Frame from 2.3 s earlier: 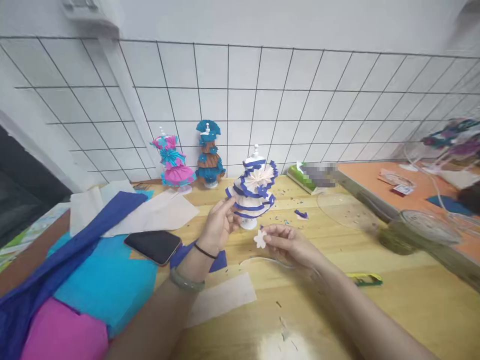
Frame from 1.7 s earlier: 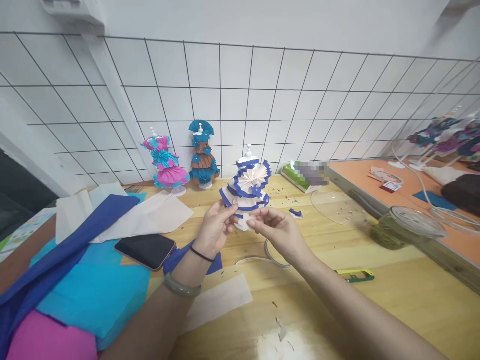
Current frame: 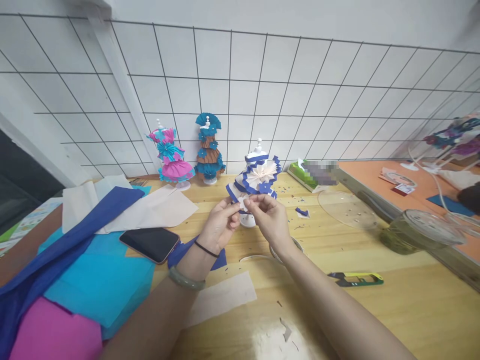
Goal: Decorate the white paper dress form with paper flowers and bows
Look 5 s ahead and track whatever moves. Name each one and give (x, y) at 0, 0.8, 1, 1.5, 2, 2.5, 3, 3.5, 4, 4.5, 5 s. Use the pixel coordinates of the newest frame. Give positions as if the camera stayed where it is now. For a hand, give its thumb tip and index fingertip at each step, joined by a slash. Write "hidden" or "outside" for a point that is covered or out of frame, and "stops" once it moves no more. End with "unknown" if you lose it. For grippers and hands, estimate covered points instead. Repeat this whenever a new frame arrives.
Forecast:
left hand: (245, 205)/(240, 199) (241, 196)/(240, 198) (246, 203)/(241, 196) stops
right hand: (247, 200)/(248, 202) (248, 199)/(248, 201) (247, 199)/(248, 201) (250, 200)/(246, 204) (256, 202)/(248, 201) (263, 210)/(255, 208) (252, 207)/(246, 199) (258, 209)/(252, 203) (290, 245)/(281, 238) (314, 258)/(304, 253) (320, 262)/(309, 256)

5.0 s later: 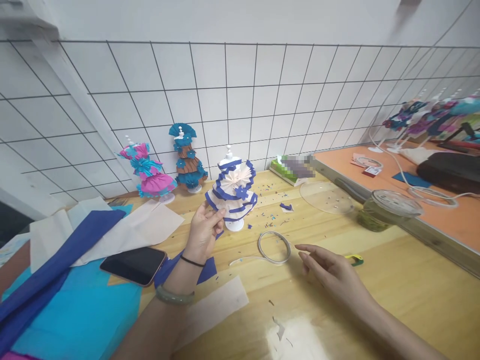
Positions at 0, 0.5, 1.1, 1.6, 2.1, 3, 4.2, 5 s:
left hand: (228, 210)/(217, 200) (227, 211)/(217, 203) (221, 208)/(215, 200) (203, 200)/(204, 201) (190, 200)/(210, 216) (262, 257)/(266, 258) (241, 249)/(241, 263) (275, 265)/(274, 275)
right hand: (302, 256)/(294, 251) (301, 257)/(294, 252) (302, 257)/(296, 254) (303, 260)/(302, 266) (322, 254)/(320, 271) (285, 288)/(284, 297) (280, 261)/(277, 258) (284, 255)/(281, 270)

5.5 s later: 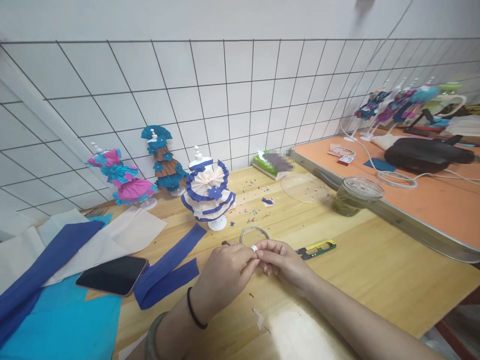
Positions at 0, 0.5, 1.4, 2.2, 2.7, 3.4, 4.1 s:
thin roll of double-sided tape: (255, 239) (253, 236) (255, 234) (253, 236) (255, 235) (254, 239) (256, 249)
left hand: (256, 260)/(256, 268) (258, 254)/(253, 240) (243, 243)/(236, 230) (253, 252)/(246, 231) (260, 260)/(255, 234) (260, 266)/(263, 246) (260, 268)/(259, 243)
right hand: (256, 253)/(254, 252) (255, 254)/(254, 254) (247, 275)/(249, 281) (249, 267)/(255, 272) (260, 259)/(251, 253) (262, 256)/(257, 259) (259, 252)/(258, 259)

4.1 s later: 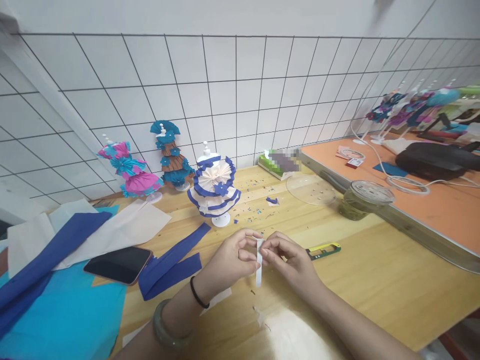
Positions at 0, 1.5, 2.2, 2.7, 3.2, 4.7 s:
thin roll of double-sided tape: (259, 247) (260, 256) (262, 251) (260, 255) (264, 256) (260, 248)
yellow and black thread snips: (323, 251) (323, 251) (323, 251) (323, 251) (323, 251) (290, 250)
left hand: (264, 265)/(263, 240) (267, 264)/(264, 252) (267, 260)/(263, 236) (268, 264)/(264, 239) (271, 268)/(267, 253) (263, 253)/(260, 239)
right hand: (263, 250)/(262, 257) (267, 249)/(262, 248) (271, 249)/(262, 243) (269, 256)/(259, 256) (272, 247)/(262, 248) (295, 256)/(285, 257)

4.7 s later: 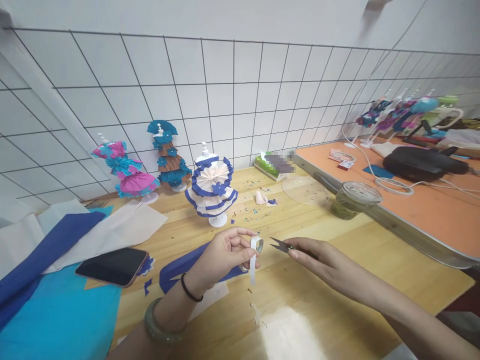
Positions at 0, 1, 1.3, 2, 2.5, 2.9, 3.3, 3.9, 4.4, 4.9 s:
thin roll of double-sided tape: (257, 245) (256, 252) (256, 253) (261, 253) (282, 238) (302, 245) stops
yellow and black thread snips: (286, 247) (265, 246) (266, 246) (292, 239) (298, 249) (310, 257) (286, 276) stops
left hand: (260, 251)/(257, 237) (263, 258)/(262, 239) (262, 259)/(261, 238) (255, 252)/(249, 218) (256, 252)/(240, 212) (259, 255)/(250, 218) (254, 253)/(259, 231) (244, 252)/(253, 235) (244, 248)/(253, 229) (242, 247)/(256, 231)
right hand: (290, 253)/(281, 255) (271, 248)/(273, 265) (271, 246)/(274, 264) (282, 247)/(280, 238) (296, 253)/(290, 249) (313, 269)/(306, 250) (286, 270)/(281, 255) (260, 235)/(250, 232) (264, 235)/(251, 228) (272, 239)/(255, 233)

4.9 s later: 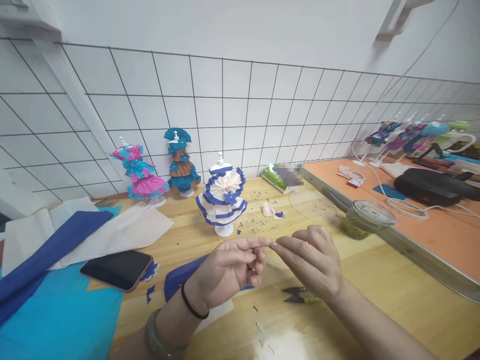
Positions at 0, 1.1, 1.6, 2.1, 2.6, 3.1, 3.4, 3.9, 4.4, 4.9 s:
left hand: (256, 260)/(270, 244) (264, 248)/(264, 260) (261, 244)/(268, 253) (265, 252)/(261, 249) (266, 252)/(262, 247) (265, 256)/(261, 243) (262, 256)/(257, 230) (260, 253)/(256, 225) (262, 254)/(257, 226) (228, 233)/(232, 226)
right hand: (285, 254)/(269, 246) (269, 256)/(256, 255) (273, 262)/(260, 246) (268, 264)/(256, 249) (271, 262)/(257, 249) (275, 258)/(262, 245) (272, 251)/(264, 239) (269, 256)/(257, 248) (268, 258)/(261, 253) (278, 249)/(274, 263)

